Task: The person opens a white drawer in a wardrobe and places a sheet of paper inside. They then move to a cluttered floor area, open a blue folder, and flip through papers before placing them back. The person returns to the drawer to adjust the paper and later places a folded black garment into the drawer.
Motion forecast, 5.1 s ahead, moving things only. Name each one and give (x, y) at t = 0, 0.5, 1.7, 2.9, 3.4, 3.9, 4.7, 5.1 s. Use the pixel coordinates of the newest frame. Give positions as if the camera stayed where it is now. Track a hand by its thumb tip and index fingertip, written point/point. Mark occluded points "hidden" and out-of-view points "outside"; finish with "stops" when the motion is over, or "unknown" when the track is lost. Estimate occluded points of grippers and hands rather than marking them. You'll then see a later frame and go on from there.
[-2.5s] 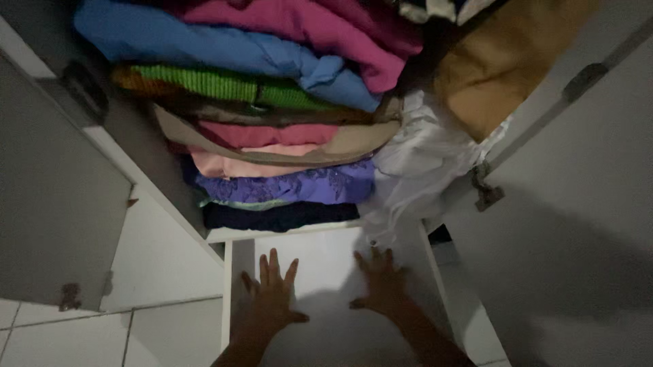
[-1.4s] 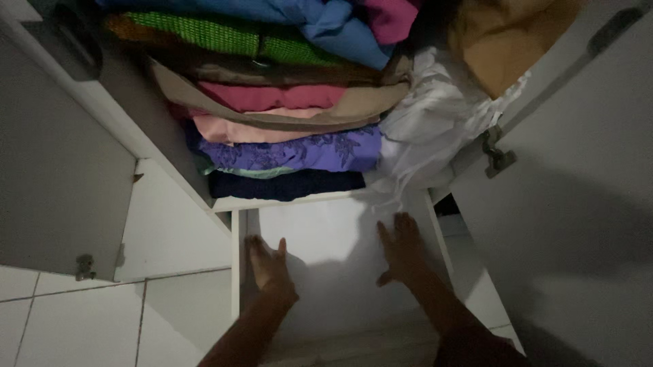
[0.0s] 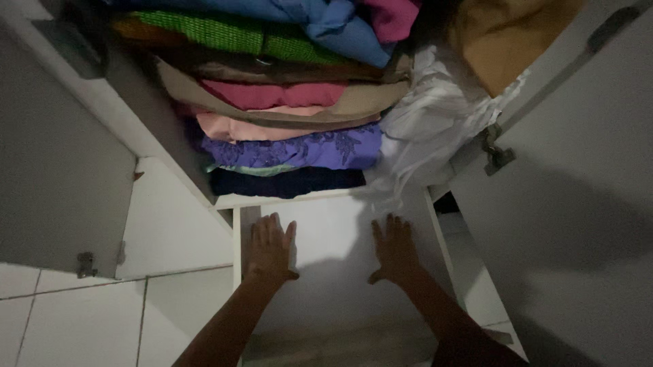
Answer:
left hand: (297, 281)/(291, 222) (248, 307)/(246, 250) unknown
right hand: (369, 284)/(377, 221) (315, 311)/(325, 264) unknown

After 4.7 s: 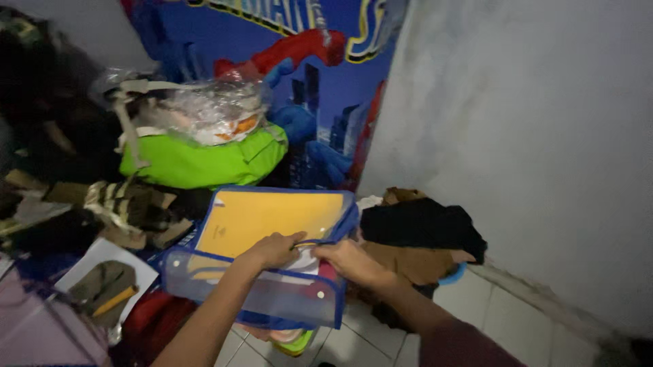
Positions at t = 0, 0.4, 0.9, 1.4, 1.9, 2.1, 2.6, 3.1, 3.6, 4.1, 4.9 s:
blue translucent folder with yellow insert: (265, 250) (272, 232) (277, 217) (271, 243) (275, 266) (279, 266) (284, 263) (296, 260) (283, 263) (279, 260) (289, 265)
white printed sheet with orange stripes: (303, 263) (401, 270) (409, 260) (426, 278) (358, 207) (338, 225) (328, 233) (327, 224) (306, 224) (301, 220) (305, 204)
left hand: (297, 255)/(302, 234) (333, 255)/(340, 230) (370, 271)/(381, 257) (348, 230)/(354, 227) (302, 253)/(301, 263) (302, 289)/(300, 265) (319, 304)/(329, 249) (340, 289)/(337, 243) (316, 259)/(320, 239) (310, 257)/(322, 238) (295, 236)/(313, 210)
right hand: (329, 260)/(314, 255) (460, 316)/(444, 309) (469, 270)/(473, 267) (492, 265)/(494, 254) (422, 218)/(422, 207) (397, 232)/(396, 216) (389, 249)/(393, 251) (377, 265)/(368, 262) (349, 277)/(347, 273) (340, 273)/(337, 268) (327, 268)/(331, 260)

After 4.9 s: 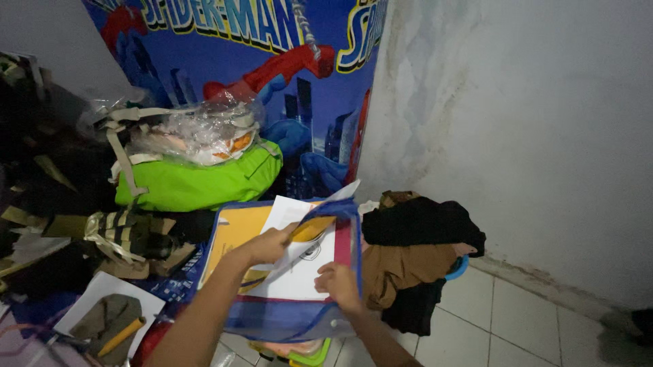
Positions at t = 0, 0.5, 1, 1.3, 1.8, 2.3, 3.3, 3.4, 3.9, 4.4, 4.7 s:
blue translucent folder with yellow insert: (278, 275) (273, 279) (270, 273) (272, 271) (272, 276) (271, 272) (271, 270) (272, 272) (273, 270) (263, 267) (260, 265)
white printed sheet with orange stripes: (291, 216) (287, 210) (285, 201) (287, 199) (309, 182) (308, 178) (291, 198) (292, 199) (303, 189) (296, 223) (292, 220)
left hand: (282, 247)/(299, 221) (276, 230)/(293, 213) (278, 222)/(294, 206) (277, 223)/(296, 207) (264, 211)/(285, 191) (258, 209)/(279, 187) (280, 227)/(294, 206) (280, 228)/(290, 207) (270, 216)/(285, 198) (294, 264)/(307, 239) (288, 286)/(298, 240)
right hand: (317, 278)/(320, 270) (315, 303)/(309, 265) (326, 291)/(311, 258) (320, 281)/(303, 267) (310, 275)/(311, 271) (292, 244)/(297, 238) (296, 238)/(293, 243) (305, 232)/(299, 243) (321, 268)/(313, 271) (310, 263)/(306, 262) (319, 258)/(309, 261)

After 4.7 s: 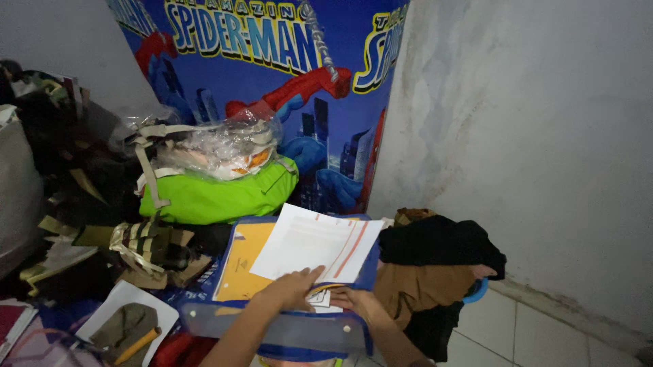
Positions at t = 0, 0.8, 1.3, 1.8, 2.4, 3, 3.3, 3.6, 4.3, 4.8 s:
blue translucent folder with yellow insert: (284, 291) (275, 299) (284, 301) (284, 299) (297, 288) (292, 289) (292, 291) (290, 290) (287, 283) (311, 280)
white printed sheet with orange stripes: (316, 246) (298, 255) (316, 254) (315, 257) (300, 225) (294, 221) (293, 219) (293, 220) (311, 231) (348, 249)
white sheet with round emblem: hidden hidden hidden hidden (311, 276) (304, 274) (300, 275) (301, 265) (364, 263) (476, 313)
left hand: (310, 313)/(322, 266) (295, 292)/(303, 275) (315, 320)/(325, 272) (316, 316)/(325, 277) (301, 252)/(302, 235) (295, 247)/(296, 230) (287, 240)/(290, 223) (288, 245)/(291, 228) (309, 258)/(316, 245) (448, 323)/(449, 286)
right hand: (342, 287)/(332, 290) (326, 303)/(322, 297) (332, 293)/(331, 287) (340, 287)/(340, 281) (339, 304)/(336, 303) (330, 279)/(333, 285) (328, 253)/(330, 270) (321, 246)/(319, 253) (410, 270)/(403, 272) (559, 345)/(550, 348)

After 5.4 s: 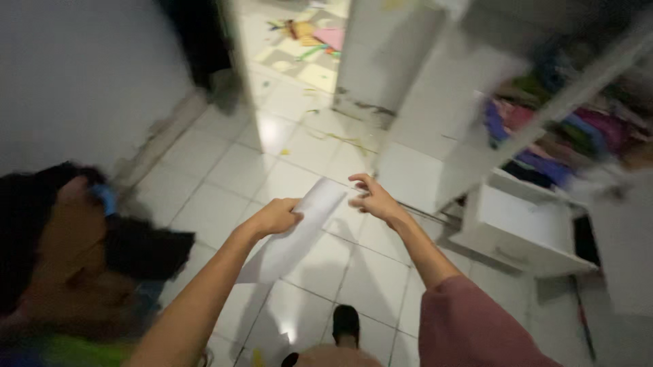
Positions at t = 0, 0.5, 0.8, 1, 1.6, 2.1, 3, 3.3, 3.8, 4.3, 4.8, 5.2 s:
white sheet with round emblem: (296, 232) (468, 227) (570, 217) (590, 213) (521, 234) (508, 241) (505, 240) (505, 242) (505, 243) (516, 235) (513, 236) (510, 237)
left hand: (301, 216)/(306, 207) (446, 209)/(436, 199) (507, 183)/(485, 180) (533, 183)/(514, 169) (506, 204)/(503, 189) (478, 249)/(478, 251) (480, 245)/(472, 245) (487, 245)/(474, 246) (489, 246)/(477, 247) (501, 248)/(488, 249) (489, 245)/(487, 247) (476, 246)/(486, 248)
right hand: (348, 198)/(350, 181) (520, 233)/(516, 223) (634, 244)/(626, 243) (637, 242)/(633, 244) (565, 247)/(573, 249) (539, 258)/(543, 248) (533, 263)/(520, 257) (525, 265)/(525, 259) (517, 258)/(514, 260) (529, 244)/(518, 246) (527, 246)/(516, 246) (523, 248)/(515, 246)

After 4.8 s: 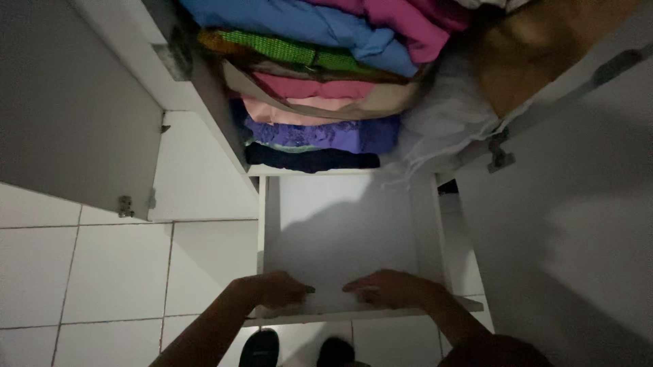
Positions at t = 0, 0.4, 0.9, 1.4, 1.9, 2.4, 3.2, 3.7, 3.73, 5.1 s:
left hand: (303, 302)/(312, 291) (288, 301)/(313, 290) (269, 304)/(292, 292) (289, 291)/(300, 289) (304, 293)/(306, 295) (300, 284)/(299, 284) (299, 283)/(295, 284) (298, 284)/(293, 284) (298, 282)/(293, 283) (276, 284)/(284, 276)
right hand: (358, 297)/(347, 290) (354, 301)/(346, 291) (395, 300)/(385, 286) (382, 284)/(373, 278) (360, 295)/(354, 294) (351, 294)/(350, 288) (334, 287)/(343, 281) (347, 282)/(345, 276) (350, 280)/(347, 274) (375, 316)/(363, 301)

